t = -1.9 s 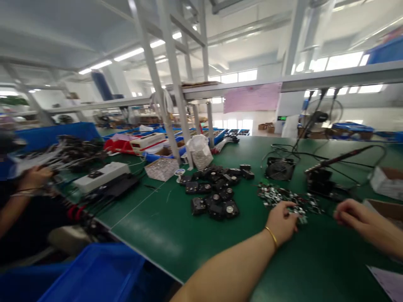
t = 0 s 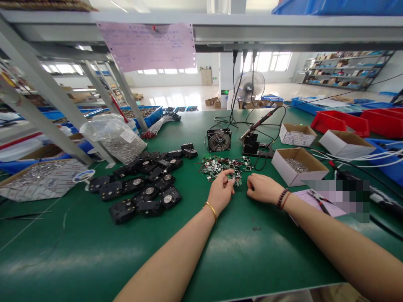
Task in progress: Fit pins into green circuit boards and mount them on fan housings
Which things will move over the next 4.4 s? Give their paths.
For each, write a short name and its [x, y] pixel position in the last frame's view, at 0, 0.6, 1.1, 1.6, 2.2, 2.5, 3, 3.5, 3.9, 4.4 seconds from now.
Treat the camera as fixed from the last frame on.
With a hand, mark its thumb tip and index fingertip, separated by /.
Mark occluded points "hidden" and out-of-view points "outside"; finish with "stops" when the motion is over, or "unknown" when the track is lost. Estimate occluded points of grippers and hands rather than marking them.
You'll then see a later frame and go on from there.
green circuit board with wires: [236, 178] [241, 183] [242, 183] [241, 184] [235, 178] [235, 178] [239, 182] [238, 182] [233, 181] [235, 180]
left hand: [233, 180]/[234, 173] [240, 185]/[241, 176] [242, 186]/[243, 177] [243, 186]/[244, 178] [233, 178]/[232, 171] [234, 178]/[233, 171] [236, 184]/[237, 175] [237, 183]/[237, 177] [232, 180]/[233, 174] [235, 180]/[234, 174]
right hand: [250, 189]/[251, 189] [248, 183]/[248, 184] [245, 185]/[245, 185] [245, 186]/[246, 187] [253, 197]/[253, 193] [251, 196]/[251, 196] [246, 180]/[245, 180] [241, 181]/[240, 182] [240, 188]/[232, 179] [290, 161]/[290, 162]

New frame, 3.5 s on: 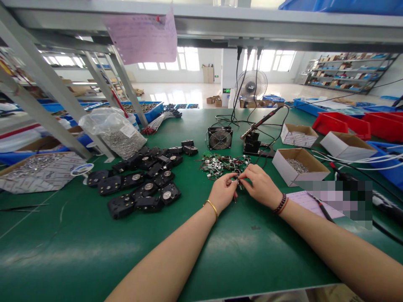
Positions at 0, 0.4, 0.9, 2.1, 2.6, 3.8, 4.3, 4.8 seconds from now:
left hand: [237, 182]/[237, 176] [232, 178]/[233, 172] [236, 178]/[234, 172] [235, 178]/[234, 171] [235, 181]/[235, 171] [231, 175]/[229, 166] stops
right hand: [241, 180]/[240, 180] [240, 186]/[232, 177] [291, 161]/[291, 162] [264, 165]/[264, 168] [247, 180]/[243, 180] [248, 192]/[248, 189] [299, 244]/[287, 234] [276, 221]/[273, 220]

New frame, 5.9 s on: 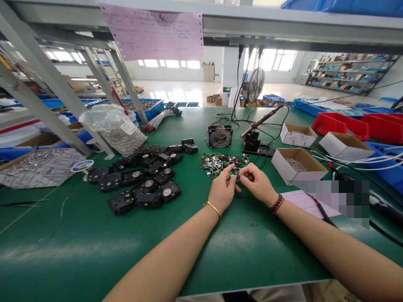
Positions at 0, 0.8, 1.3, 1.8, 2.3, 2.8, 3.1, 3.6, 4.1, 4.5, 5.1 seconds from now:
green circuit board with wires: [236, 174] [239, 184] [241, 182] [225, 218] [227, 224] [187, 185] [187, 182] [187, 182] [191, 180] [188, 184] [188, 184]
black fan housing: [168, 192] [168, 192] [183, 198] [227, 223] [228, 227] [188, 187] [187, 183] [187, 184] [191, 183] [188, 186] [188, 186]
bunch of small metal pins: hidden hidden hidden hidden hidden hidden hidden [291, 161] [290, 152] [248, 182] [252, 186]
left hand: [236, 177]/[234, 165] [240, 192]/[232, 175] [182, 210]/[177, 199] [227, 244]/[219, 202] [229, 245]/[227, 217] [184, 194]/[188, 183] [182, 189]/[185, 178] [179, 194]/[182, 179] [197, 194]/[201, 181] [227, 182]/[236, 175] [234, 184]/[230, 180]
right hand: [241, 177]/[240, 177] [243, 183]/[240, 179] [245, 182]/[241, 177] [230, 213]/[227, 209] [231, 217]/[230, 206] [285, 155]/[281, 149] [288, 171]/[279, 161] [289, 162]/[284, 164] [284, 144]/[289, 151] [244, 179]/[246, 182] [248, 185]/[249, 184]

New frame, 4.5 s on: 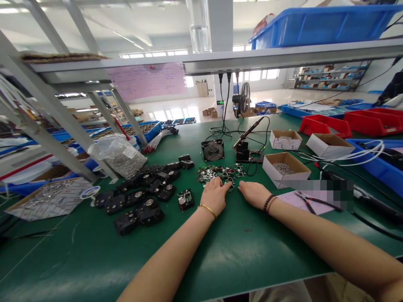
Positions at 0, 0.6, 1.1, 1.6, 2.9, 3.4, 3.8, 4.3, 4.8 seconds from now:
green circuit board with wires: hidden hidden hidden hidden [228, 173] [232, 189] [226, 193] [225, 192] [228, 191]
bunch of small metal pins: [243, 190] [247, 194] [249, 195] [249, 195] [249, 195] hidden hidden hidden hidden
left hand: [222, 192]/[230, 185] [229, 194]/[226, 190] [232, 183]/[225, 179] [232, 186]/[225, 177] [228, 179]/[225, 176] [235, 190]/[228, 177] [235, 197]/[224, 194] [224, 190]/[225, 184] [229, 195]/[228, 186]
right hand: [238, 188]/[241, 190] [243, 193]/[244, 192] [246, 184]/[241, 188] [247, 180]/[243, 182] [247, 178]/[244, 180] [239, 193]/[236, 195] [235, 197]/[234, 199] [235, 191]/[233, 191] [236, 189]/[233, 189]

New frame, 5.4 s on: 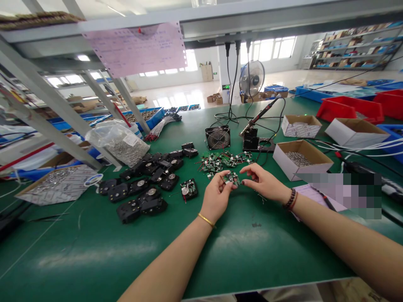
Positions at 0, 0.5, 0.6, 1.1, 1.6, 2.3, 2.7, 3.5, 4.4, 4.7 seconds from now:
left hand: [231, 183]/[229, 173] [229, 182]/[228, 172] [229, 182]/[228, 173] [233, 188]/[233, 177] [234, 187]/[234, 177] [229, 185]/[230, 174] [232, 186]/[232, 175] [230, 185]/[230, 174] [235, 189]/[236, 177] [236, 189]/[236, 178]
right hand: [242, 183]/[240, 176] [246, 184]/[244, 183] [245, 184]/[244, 184] [241, 182]/[240, 182] [241, 182]/[240, 182] [251, 184]/[251, 181] [248, 183]/[249, 184] [249, 178]/[243, 178] [239, 185]/[238, 186] [239, 186]/[238, 185]

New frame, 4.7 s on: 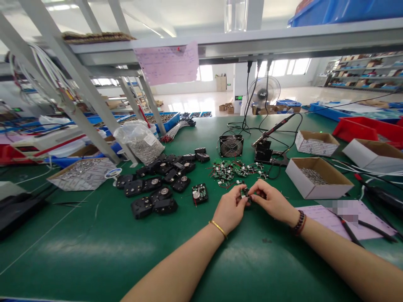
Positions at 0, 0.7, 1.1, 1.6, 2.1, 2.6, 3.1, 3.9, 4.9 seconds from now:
green circuit board with wires: [245, 195] [243, 190] [243, 190] [246, 192] [246, 194] [251, 199] [256, 193] [246, 224] [238, 247]
black fan housing: [165, 206] [165, 206] [165, 206] [165, 206] [165, 206] [165, 206] [165, 206] [219, 247] [239, 253]
left hand: [247, 198]/[248, 187] [241, 193]/[242, 182] [243, 194]/[243, 183] [245, 197]/[246, 185] [248, 198]/[249, 187] [250, 198]/[252, 190] [219, 197]/[222, 177] [229, 278]/[217, 229] [238, 273]/[224, 219]
right hand: [251, 195]/[250, 194] [269, 210]/[266, 205] [270, 208]/[265, 204] [260, 198]/[260, 200] [253, 195]/[251, 197] [254, 197]/[251, 193] [261, 193]/[258, 188] [251, 223]/[247, 218] [244, 239]/[241, 237]

